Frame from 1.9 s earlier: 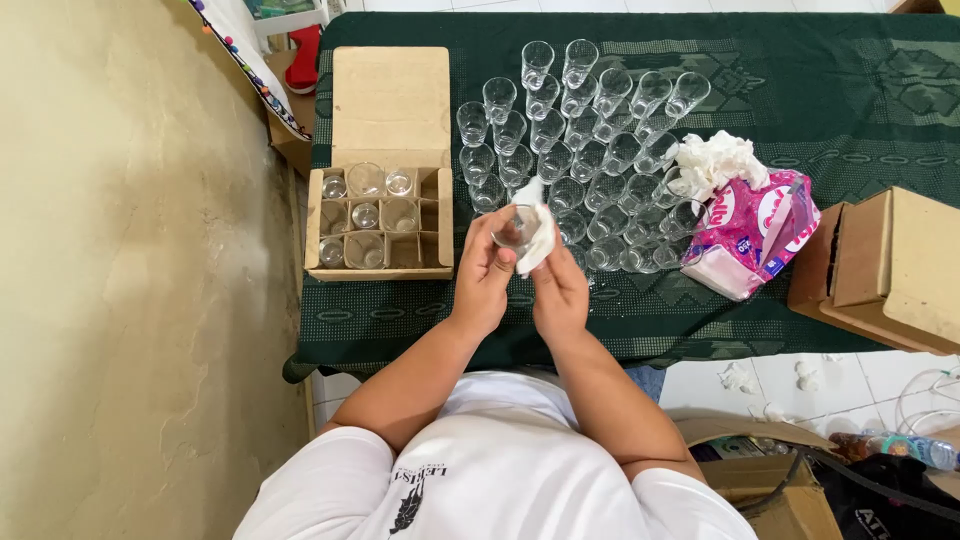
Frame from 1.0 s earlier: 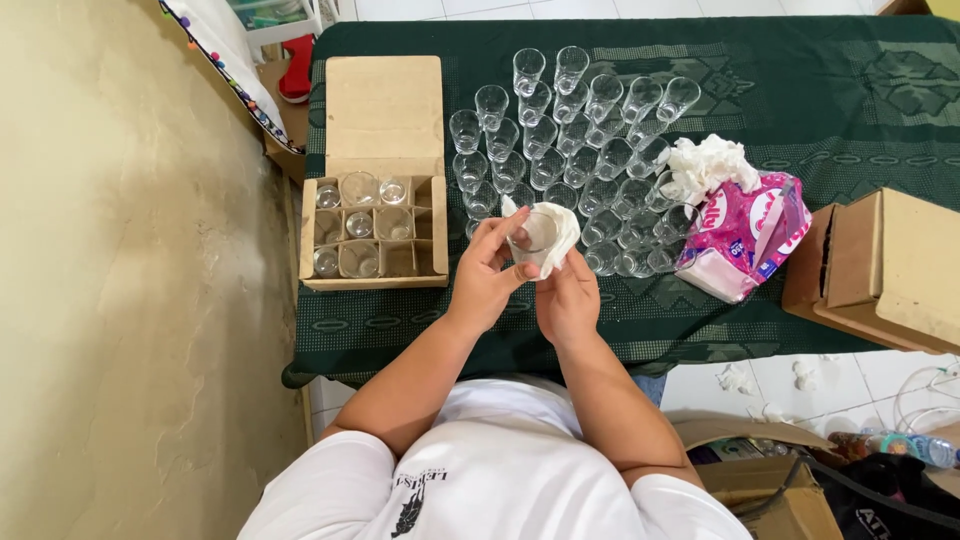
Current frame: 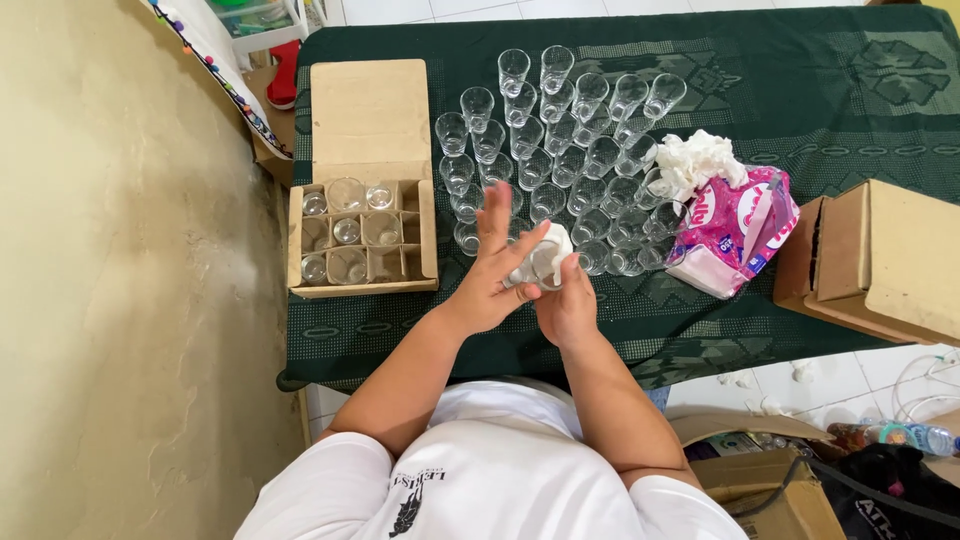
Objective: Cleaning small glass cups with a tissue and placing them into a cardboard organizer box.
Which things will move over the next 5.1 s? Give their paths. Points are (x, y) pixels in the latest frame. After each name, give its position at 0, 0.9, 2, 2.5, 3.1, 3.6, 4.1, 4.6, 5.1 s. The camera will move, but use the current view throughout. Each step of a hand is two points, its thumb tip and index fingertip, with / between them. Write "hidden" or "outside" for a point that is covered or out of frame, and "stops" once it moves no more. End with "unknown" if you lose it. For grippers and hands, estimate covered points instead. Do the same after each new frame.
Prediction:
small clear glass cup: (537, 262) (554, 262) (559, 232) (568, 212) (582, 170) (578, 163) (574, 173) (558, 174) (559, 179)
white tissue: (557, 246) (579, 242) (568, 204) (575, 195) (593, 162) (594, 166) (589, 174) (605, 159) (590, 178)
left hand: (546, 295)/(547, 223) (564, 278)/(542, 233) (569, 243)/(555, 203) (576, 229)/(569, 179) (580, 182)/(571, 135) (585, 188)/(573, 133) (577, 191)/(570, 139) (572, 194)/(552, 153) (558, 189)/(558, 159)
right hand: (575, 262)/(546, 233) (582, 260)/(576, 240) (586, 211)/(569, 202) (594, 191)/(575, 186) (613, 149)/(590, 156) (620, 139)/(590, 140) (592, 164)/(591, 150) (595, 186)/(608, 167) (588, 183)/(614, 161)

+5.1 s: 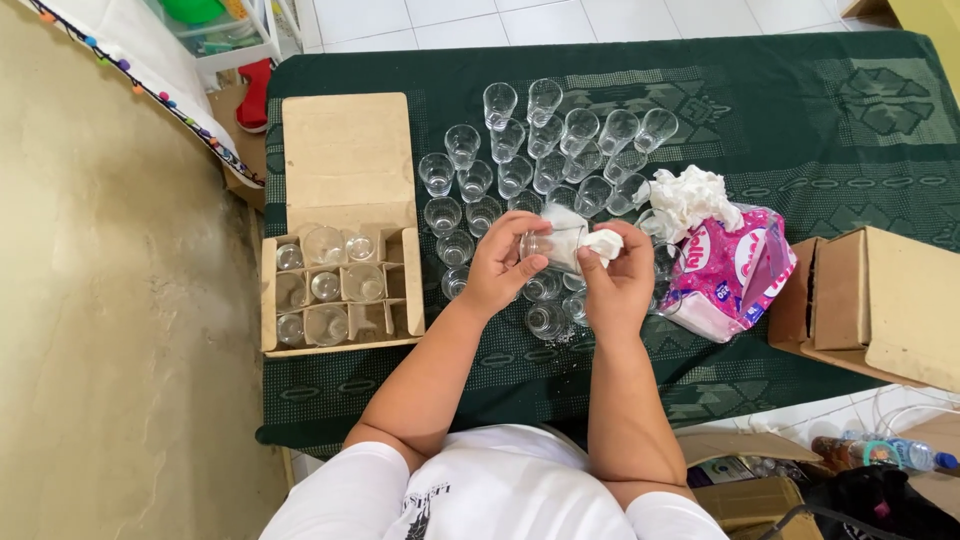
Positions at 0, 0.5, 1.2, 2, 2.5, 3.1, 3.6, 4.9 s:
small clear glass cup: (550, 246) (544, 243) (555, 243) (547, 263) (557, 249) (548, 267) stops
white tissue: (582, 241) (587, 249) (582, 243) (553, 280) (577, 246) (560, 273) (551, 293) (540, 277)
left hand: (550, 257)/(549, 224) (533, 248)/(537, 219) (561, 258)/(555, 231) (544, 237)/(539, 231) (555, 264)/(548, 212) (537, 249)/(546, 246) (533, 245)/(531, 291) (556, 306)/(523, 263)
right hand: (580, 247)/(607, 225) (567, 292)/(587, 237) (592, 249)/(600, 221) (541, 296)/(570, 249) (566, 269)/(612, 219) (534, 293)/(601, 245) (561, 306)/(552, 282) (553, 309)/(551, 266)

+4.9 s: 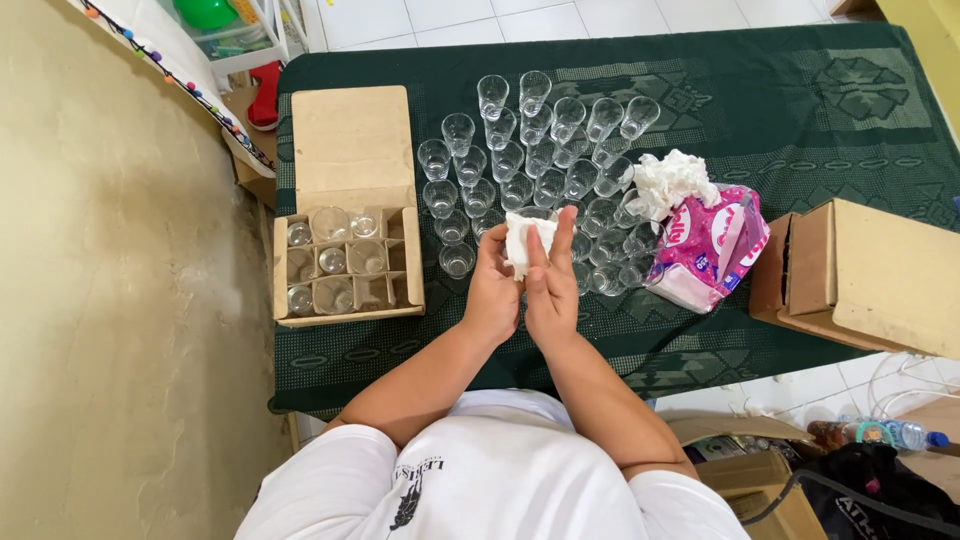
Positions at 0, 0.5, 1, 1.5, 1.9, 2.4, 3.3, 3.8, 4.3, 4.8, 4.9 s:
small clear glass cup: (528, 237) (557, 246) (546, 248) (545, 256) (548, 270) (541, 269) (511, 256) (532, 244) (548, 250) (539, 232) (536, 236)
white tissue: (523, 239) (576, 230) (562, 254) (567, 253) (551, 253) (554, 265) (535, 256) (539, 247) (555, 256) (541, 234) (535, 236)
left hand: (543, 274)/(511, 235) (556, 279)/(527, 226) (546, 276)/(522, 217) (558, 288)/(543, 226) (554, 302)/(553, 237) (546, 306)/(547, 239) (540, 283)/(519, 238) (542, 219)/(541, 226) (563, 264)/(563, 242) (546, 192)/(553, 213) (545, 204)/(550, 221)
right hand: (535, 268)/(533, 229) (593, 236)/(572, 202) (565, 268)/(583, 234) (572, 258)/(565, 236) (564, 250)/(550, 242) (554, 255)/(562, 246) (525, 293)/(576, 236) (540, 265)/(555, 223) (579, 245)/(564, 221) (522, 254)/(559, 219) (521, 257)/(540, 230)

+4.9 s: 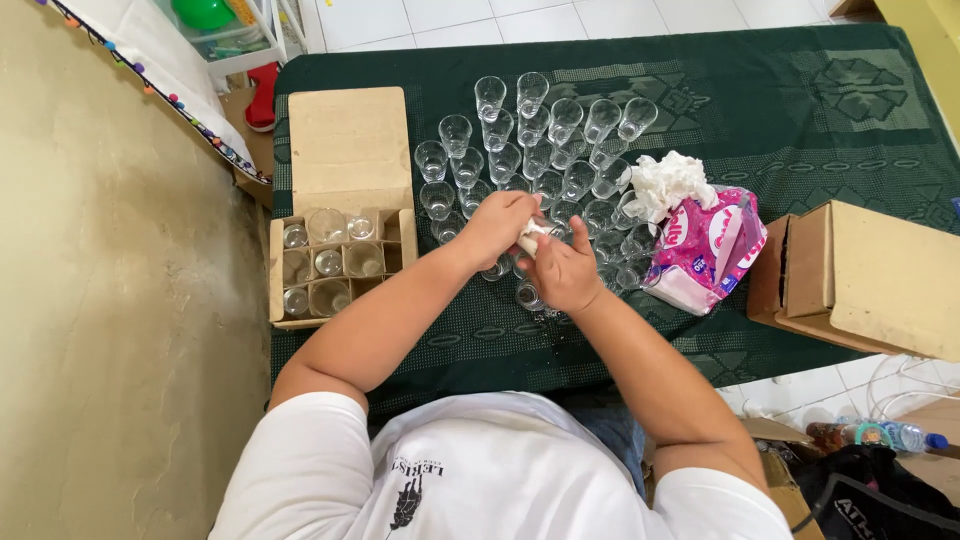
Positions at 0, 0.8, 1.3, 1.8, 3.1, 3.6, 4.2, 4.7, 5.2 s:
small clear glass cup: (534, 237) (543, 227) (540, 228) (542, 236) (529, 245) (521, 245) (517, 251) (515, 252) (528, 232)
white tissue: (533, 237) (547, 227) (545, 230) (553, 237) (538, 248) (528, 247) (519, 251) (518, 252) (531, 230)
left hand: (543, 205)/(548, 222) (550, 246)/(547, 208) (549, 242)/(542, 206) (537, 222)/(539, 212) (533, 267)/(529, 246) (526, 262)/(524, 218) (512, 216)/(516, 243) (515, 212)/(515, 267) (531, 248)/(514, 216)
right hand: (519, 258)/(538, 231) (572, 217)/(576, 195) (552, 254)/(586, 211) (533, 270)/(582, 229) (525, 302)/(512, 258) (513, 288)/(535, 293) (539, 252)/(545, 258) (546, 234)/(554, 249) (551, 275)/(537, 244)

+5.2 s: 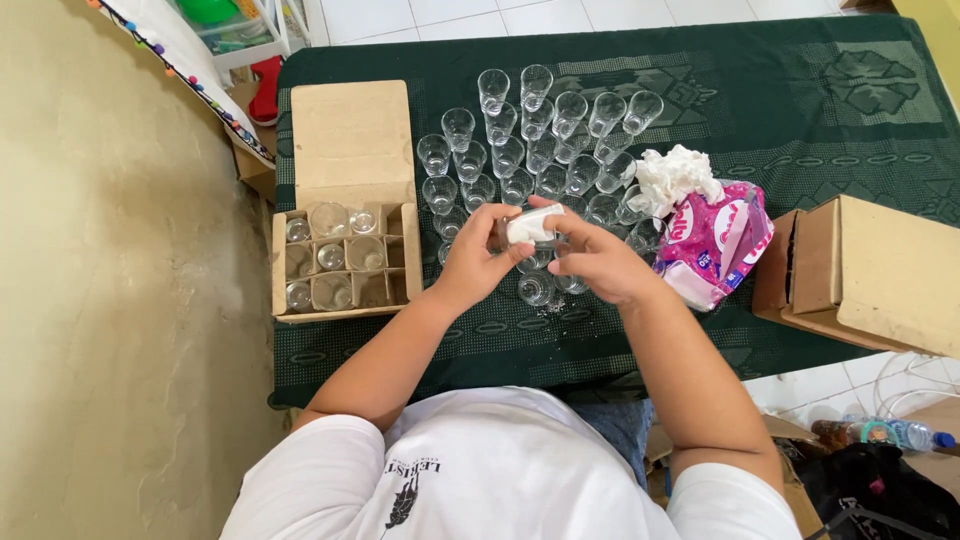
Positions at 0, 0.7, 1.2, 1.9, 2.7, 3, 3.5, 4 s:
small clear glass cup: (530, 228) (515, 238) (515, 248) (510, 267) (514, 247) (520, 250) (522, 252) (529, 257)
white tissue: (533, 226) (523, 239) (521, 249) (519, 269) (600, 235) (568, 244) (544, 246) (534, 259)
left hand: (532, 244)/(515, 211) (523, 255)/(510, 215) (501, 229)/(508, 236) (498, 232)/(511, 265) (502, 252)/(498, 227) (522, 268)/(511, 235) (523, 271)/(506, 239) (526, 274)/(514, 232)
right hand: (552, 272)/(538, 240) (541, 272)/(509, 240) (541, 230)/(515, 229) (529, 273)/(535, 274) (619, 237)/(610, 231) (580, 243)/(596, 257) (569, 238)/(583, 205) (531, 275)/(567, 222)

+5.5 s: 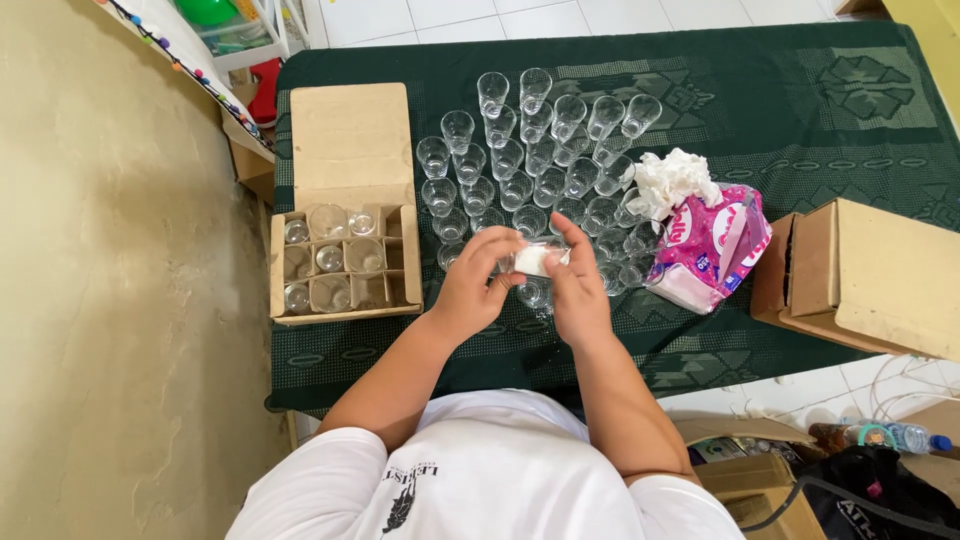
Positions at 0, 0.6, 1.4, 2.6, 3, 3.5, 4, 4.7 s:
small clear glass cup: (534, 258) (523, 259) (530, 265) (531, 274) (515, 291) (523, 266) (544, 264) (521, 273)
white tissue: (538, 260) (532, 261) (545, 265) (537, 274) (515, 293) (529, 268) (550, 265) (524, 274)
left hand: (527, 271)/(523, 242) (519, 272)/(510, 239) (529, 295)/(523, 234) (528, 287)/(532, 249) (506, 250)/(518, 280) (501, 248)/(509, 242) (530, 274)/(545, 261) (510, 260)/(521, 242)
right hand: (553, 261)/(557, 220) (537, 275)/(565, 225) (541, 282)/(580, 232) (541, 290)/(573, 230) (500, 330)/(512, 279) (502, 301)/(535, 243) (548, 289)/(568, 221) (501, 307)/(554, 239)

